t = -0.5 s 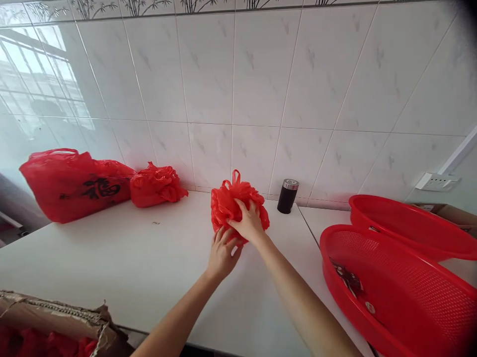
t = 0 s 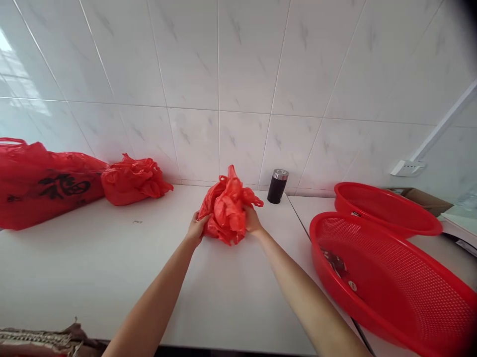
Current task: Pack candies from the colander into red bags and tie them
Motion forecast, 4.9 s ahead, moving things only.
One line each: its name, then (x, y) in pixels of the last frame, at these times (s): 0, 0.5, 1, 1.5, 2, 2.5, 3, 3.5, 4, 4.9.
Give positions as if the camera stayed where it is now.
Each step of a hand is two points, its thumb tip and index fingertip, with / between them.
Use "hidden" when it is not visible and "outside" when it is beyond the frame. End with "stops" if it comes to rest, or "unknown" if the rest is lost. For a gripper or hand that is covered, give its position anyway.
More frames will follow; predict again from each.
red plastic bag with rolled rim: (224, 216) (206, 204) (189, 191) (189, 191) (189, 191) (189, 191) (189, 191) (191, 189) (196, 190) (198, 197)
red plastic bag with handles: hidden hidden (270, 195) (225, 257) (225, 286) (222, 286) (237, 277) (238, 284) (228, 302) (223, 298)

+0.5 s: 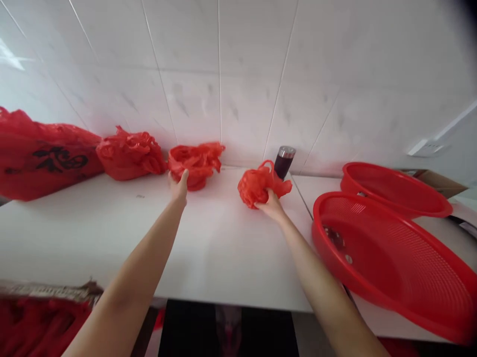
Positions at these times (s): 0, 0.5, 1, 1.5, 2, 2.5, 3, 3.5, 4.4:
red plastic bag with rolled rim: (207, 180) (188, 167) (188, 167) (188, 167) (188, 167) (188, 167) (190, 165) (195, 166) (198, 173)
red plastic bag with handles: hidden (274, 170) (225, 232) (226, 257) (222, 258) (237, 250) (239, 255) (229, 270) (224, 267)

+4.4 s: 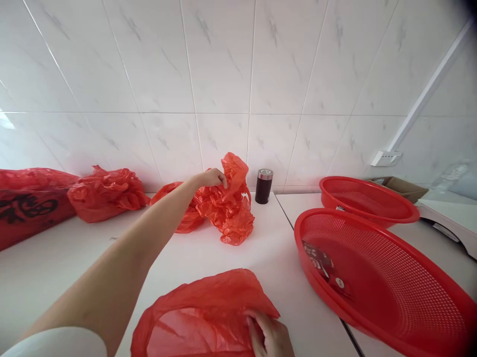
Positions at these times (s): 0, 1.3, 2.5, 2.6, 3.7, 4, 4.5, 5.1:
red plastic bag with handles: (205, 317) (224, 251) outside outside (233, 316) (227, 308) (225, 304) (225, 305)
red wrapped candies: (318, 259) (318, 259) (290, 251) (287, 248) (226, 300) stops
small red wrapped candies: (339, 283) (339, 283) (339, 283) (339, 283) (339, 283) (339, 283) (339, 283) (279, 252)
right hand: (252, 320)/(243, 314) (238, 274)/(234, 254) (290, 285)/(280, 245) (285, 267)/(280, 245) (233, 303)/(222, 295) (271, 251)/(265, 236) (298, 286)/(287, 240) (275, 265)/(273, 253)

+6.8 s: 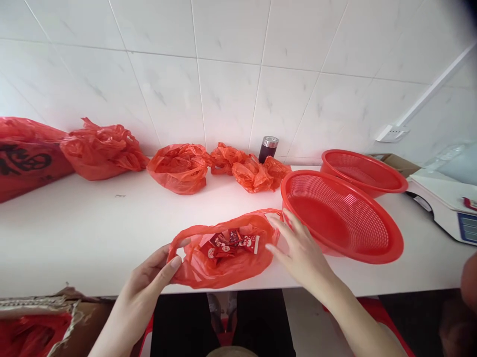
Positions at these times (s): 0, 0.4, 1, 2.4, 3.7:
red plastic bag with handles: (225, 252) (214, 236) (209, 210) (219, 229) (220, 219)
left hand: (181, 260)/(187, 242) (153, 201)/(153, 196) (188, 164)/(195, 146) (214, 191)/(228, 177) (202, 203)/(207, 206)
right hand: (274, 243)/(269, 221) (276, 169)/(268, 165) (248, 154)/(237, 152) (226, 191)/(221, 188) (236, 195)/(234, 198)

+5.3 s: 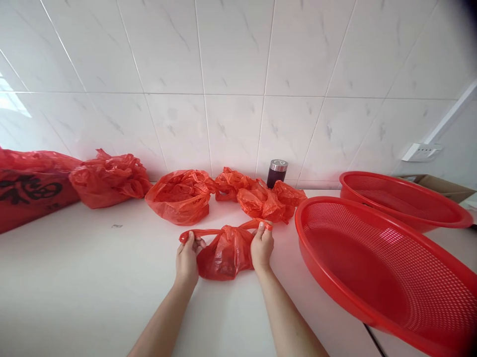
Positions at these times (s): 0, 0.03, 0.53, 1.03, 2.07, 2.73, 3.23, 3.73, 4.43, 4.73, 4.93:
red plastic bag with handles: (226, 253) (226, 253) (237, 252) (135, 251) (195, 260) (27, 282) (14, 297) (39, 290) (55, 273) stops
crumpled red plastic bag: (259, 202) (259, 202) (259, 202) (259, 202) (259, 202) (259, 202) (259, 202) (259, 202) (243, 203) (246, 208) (246, 208)
left hand: (193, 232)/(197, 242) (192, 232)/(196, 242) (237, 236)/(238, 231) (141, 220)/(142, 211) (194, 233)/(196, 225) (61, 251)/(60, 234) (62, 263)/(12, 249) (86, 268)/(71, 244) (245, 243)/(234, 218) (253, 248)/(264, 233) (254, 242)/(259, 228)
right hand: (264, 224)/(259, 224) (265, 224)/(259, 224) (264, 221)/(259, 221) (261, 222)/(260, 222) (197, 266)/(186, 265) (185, 287)/(184, 296) (185, 286)/(184, 295) (185, 289)/(184, 296) (253, 223)/(247, 217) (275, 218)/(274, 212) (274, 225)/(282, 217)

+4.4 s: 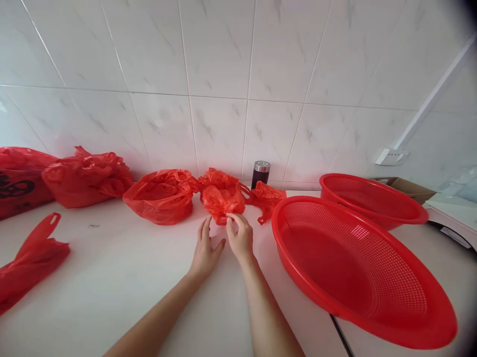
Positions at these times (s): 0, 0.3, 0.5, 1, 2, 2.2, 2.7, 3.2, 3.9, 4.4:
crumpled red plastic bag: (223, 201) (226, 207) (226, 207) (218, 192) (210, 200) stops
thin red plastic bag: (265, 199) (265, 199) (265, 199) (230, 230) (240, 250) (227, 251) (188, 253) (159, 285) (149, 309) (183, 310)
left hand: (223, 240)/(213, 216) (231, 246)/(242, 230) (233, 240)/(239, 226) (208, 212)/(207, 210) (208, 251)/(219, 246) (182, 263)/(196, 263) (168, 284)/(192, 276) (123, 268)/(129, 263) (153, 269)/(183, 266) (120, 311)/(156, 258)
right hand: (231, 220)/(226, 215) (253, 216)/(254, 210) (254, 223)/(263, 216) (193, 264)/(190, 265) (244, 266)/(236, 245) (262, 270)/(255, 265) (222, 273)/(218, 259) (253, 280)/(221, 279) (209, 290)/(194, 285) outside/(211, 303)

